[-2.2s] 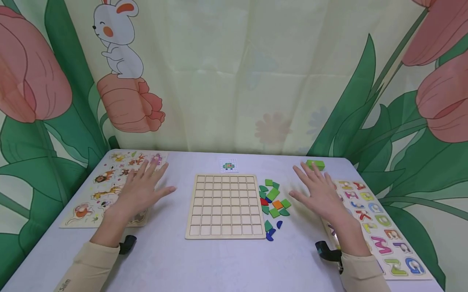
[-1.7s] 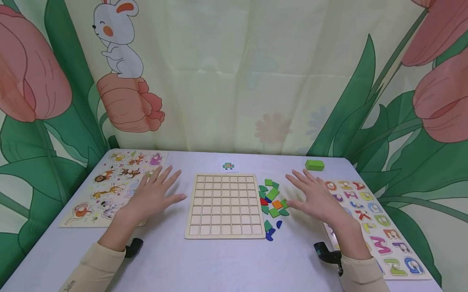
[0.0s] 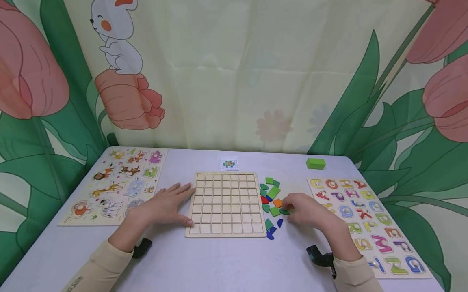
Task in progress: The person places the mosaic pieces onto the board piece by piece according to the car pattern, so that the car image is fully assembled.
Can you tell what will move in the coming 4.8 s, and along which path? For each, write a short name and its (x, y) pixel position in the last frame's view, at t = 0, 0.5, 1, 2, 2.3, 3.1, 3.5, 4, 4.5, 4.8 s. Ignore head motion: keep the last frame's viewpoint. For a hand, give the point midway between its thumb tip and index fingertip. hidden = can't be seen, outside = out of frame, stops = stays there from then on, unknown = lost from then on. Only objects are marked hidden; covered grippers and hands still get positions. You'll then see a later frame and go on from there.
dark green quarter-circle tile: (284, 212) (283, 211) (283, 210) (282, 208) (273, 205) (256, 200) (243, 194) (226, 191) (216, 190) (216, 189)
right hand: (286, 216) (284, 214) (284, 214) (284, 211) (276, 206) (258, 200) (247, 195) (229, 191) (220, 189) (220, 187)

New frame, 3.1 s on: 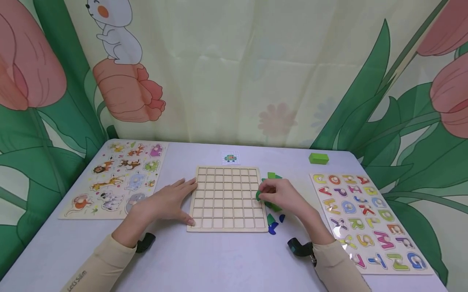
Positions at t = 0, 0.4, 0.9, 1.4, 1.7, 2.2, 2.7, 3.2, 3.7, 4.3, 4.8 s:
dark green quarter-circle tile: (258, 195) (245, 190) (228, 186) (218, 185) stops
right hand: (260, 196) (249, 190) (231, 187) (221, 185) (222, 183) (222, 184) (220, 186) (219, 187) (220, 186) (221, 187) (226, 188)

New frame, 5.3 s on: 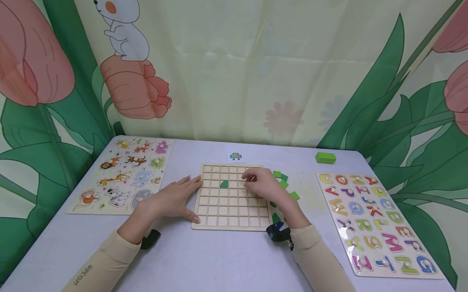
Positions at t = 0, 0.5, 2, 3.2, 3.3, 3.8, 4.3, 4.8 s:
light green square tile: (277, 174) hidden (277, 174) (262, 172) (260, 173) (242, 181) (234, 182) (232, 183)
right hand: (245, 182) (265, 173) (280, 175) (266, 171) (263, 172) (245, 180) (237, 181) (234, 182)

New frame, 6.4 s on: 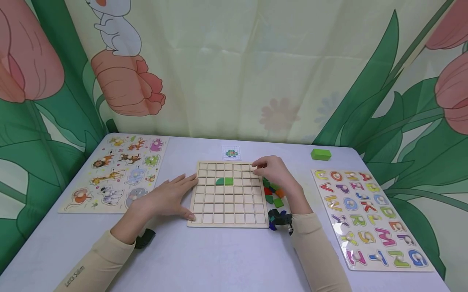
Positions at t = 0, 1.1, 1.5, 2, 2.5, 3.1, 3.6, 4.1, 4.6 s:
dark green quarter-circle tile: (265, 179) (265, 177) (265, 178) (265, 177) (265, 175) (253, 173) (240, 179) (236, 180) (236, 181)
right hand: (255, 169) (267, 177) (267, 178) (267, 178) (267, 174) (255, 174) (242, 178) (238, 179) (238, 180)

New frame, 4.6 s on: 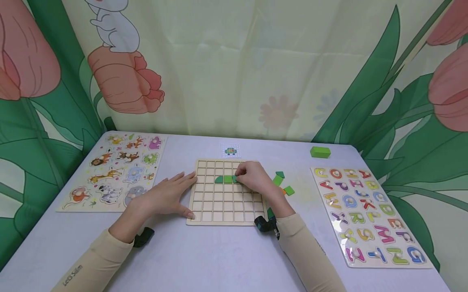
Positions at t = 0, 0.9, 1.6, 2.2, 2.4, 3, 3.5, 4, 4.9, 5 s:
dark green quarter-circle tile: (280, 174) (280, 174) (280, 174) (280, 174) (280, 174) (280, 174) (281, 173) (282, 174) (258, 173) (254, 173)
right hand: (237, 178) (239, 180) (248, 173) (269, 167) (275, 166) (285, 172) (285, 175) (285, 174) (261, 171) (257, 172)

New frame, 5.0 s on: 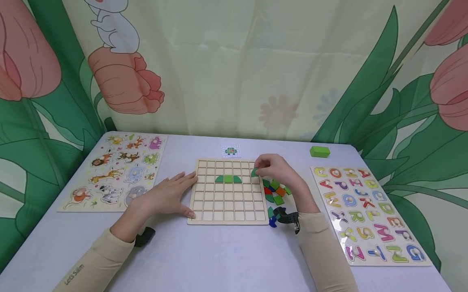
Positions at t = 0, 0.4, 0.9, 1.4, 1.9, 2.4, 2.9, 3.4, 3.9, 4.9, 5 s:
dark green quarter-circle tile: (254, 173) (242, 178) (224, 183) (215, 185) (211, 186) stops
right hand: (257, 171) (246, 177) (228, 182) (217, 183) (213, 184) (213, 184) (213, 187) (212, 188) (220, 184) (265, 169) (269, 170)

